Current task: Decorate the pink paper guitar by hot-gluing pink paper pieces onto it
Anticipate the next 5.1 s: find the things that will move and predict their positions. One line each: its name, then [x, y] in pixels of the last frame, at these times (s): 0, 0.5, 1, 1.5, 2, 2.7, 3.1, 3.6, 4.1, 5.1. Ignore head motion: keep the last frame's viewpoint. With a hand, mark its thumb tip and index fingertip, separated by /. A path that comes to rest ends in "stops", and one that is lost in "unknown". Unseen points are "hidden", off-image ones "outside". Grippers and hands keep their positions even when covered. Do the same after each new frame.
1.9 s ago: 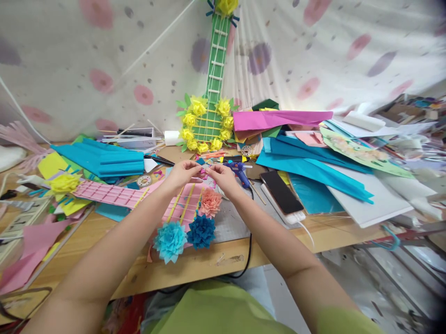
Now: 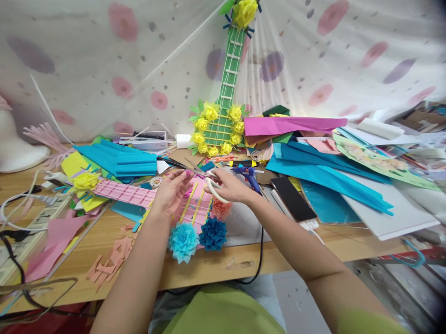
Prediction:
white-handled scissors: [208, 183] [199, 182] [199, 181] [212, 177] [227, 180] [239, 187] stops
small pink paper piece: [189, 173] [189, 173] [190, 172] [189, 173] [190, 172] [199, 173] [198, 173] [196, 174] stops
left hand: [188, 174]/[183, 172] [189, 175]/[181, 175] [189, 175]/[180, 176] [188, 176]/[179, 177] [190, 176]/[182, 173] [202, 174]/[194, 165] [200, 176]/[193, 166] [202, 185]/[197, 173] [205, 176]/[199, 174] [200, 178]/[197, 174]
right hand: [204, 190]/[211, 182] [198, 194]/[207, 188] [197, 195]/[207, 188] [205, 182]/[213, 182] [231, 187]/[236, 182] [199, 169]/[205, 167] [194, 170]/[204, 169] [191, 171]/[204, 171] [194, 170]/[206, 170] [235, 189]/[237, 191]

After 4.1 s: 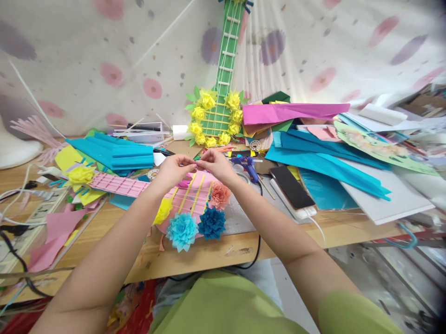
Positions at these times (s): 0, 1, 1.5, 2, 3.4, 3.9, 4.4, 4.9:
blue hot glue gun: [247, 164] [247, 164] [247, 164] [248, 160] [230, 163] [231, 163] [232, 163] [247, 163]
left hand: [202, 167]/[196, 165] [197, 169]/[194, 165] [197, 166]/[194, 162] [198, 171]/[195, 166] [194, 170]/[195, 166] [195, 170]/[194, 166] [194, 171]/[194, 166] [203, 166]/[199, 158]
right hand: [191, 161]/[203, 160] [233, 179]/[235, 181] [243, 174]/[252, 168] [241, 167]/[243, 166] [222, 169]/[229, 174] [223, 169]/[230, 175] [223, 170]/[230, 175] [238, 166]/[241, 169]

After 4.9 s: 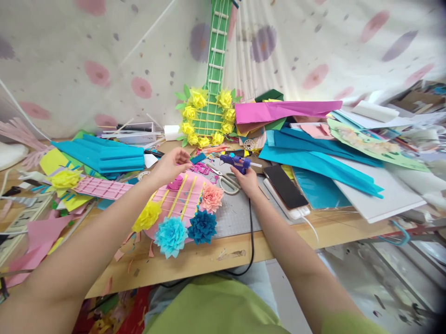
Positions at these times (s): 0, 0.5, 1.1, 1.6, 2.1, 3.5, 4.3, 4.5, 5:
small pink paper piece: [191, 164] [205, 165] [204, 167] [204, 167] [205, 167] [199, 165] [199, 165] [200, 165] [203, 166]
left hand: [194, 168]/[188, 160] [197, 175]/[203, 170] [196, 175]/[201, 171] [194, 173]/[200, 171] [197, 173]/[203, 168] [191, 174]/[197, 167] [191, 174]/[196, 167] [194, 173]/[200, 166] [196, 175]/[201, 170]

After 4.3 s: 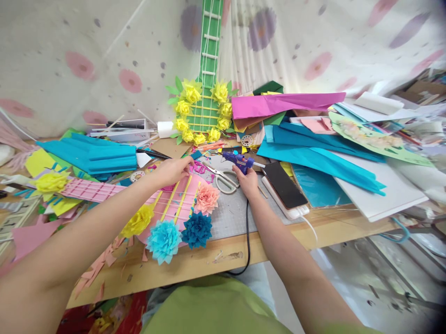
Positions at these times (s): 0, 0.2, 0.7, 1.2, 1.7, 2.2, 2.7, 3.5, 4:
left hand: [185, 174]/[191, 167] [189, 172]/[195, 165] [191, 174]/[197, 169] [190, 175]/[198, 170] [187, 170]/[196, 160] [192, 176]/[199, 168] [183, 161]/[185, 150] [184, 180]/[188, 166] [183, 184]/[188, 169]
right hand: [233, 165]/[235, 168] [234, 165]/[235, 168] [233, 165]/[235, 168] [233, 165]/[235, 168] [233, 165]/[235, 168] [234, 165]/[235, 169] [232, 165]/[237, 167] [201, 176]/[197, 170] [197, 176]/[189, 172]

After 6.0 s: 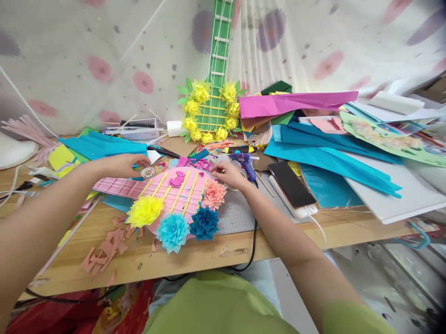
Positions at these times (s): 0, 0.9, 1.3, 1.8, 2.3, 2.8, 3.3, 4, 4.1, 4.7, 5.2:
blue hot glue gun: [245, 161] [245, 161] [245, 161] [245, 161] [245, 161] [245, 161] [245, 161] [245, 161] [245, 161] [249, 156] [228, 173]
right hand: [212, 173]/[210, 174] [207, 175]/[203, 176] [209, 174]/[205, 176] [208, 175]/[204, 176] [227, 180]/[226, 180] [250, 171]/[251, 171] [258, 167]/[257, 172] [255, 168]/[257, 172] [256, 169]/[258, 173] [242, 161]/[247, 161] [223, 180]/[222, 176]

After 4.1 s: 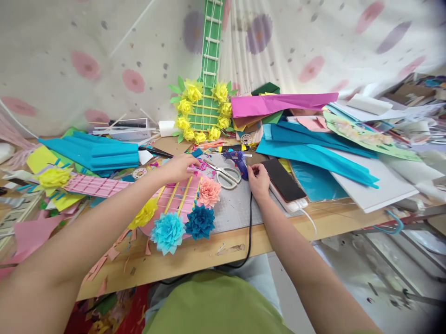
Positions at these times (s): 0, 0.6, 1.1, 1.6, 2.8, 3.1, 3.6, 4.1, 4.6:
blue hot glue gun: [238, 160] [242, 154] [222, 171] [218, 169] [218, 168] [218, 167] [227, 162] [239, 159] [238, 160]
left hand: [193, 172]/[198, 168] [185, 163]/[188, 160] [189, 166]/[192, 163] [184, 168]/[191, 163] [183, 168]/[190, 164] [182, 169]/[191, 163] [183, 169]/[191, 163] [186, 164]/[186, 165] [181, 157]/[177, 164]
right hand: [249, 167]/[251, 171] [235, 160]/[240, 159] [217, 179]/[217, 175] [213, 178]/[215, 172] unknown

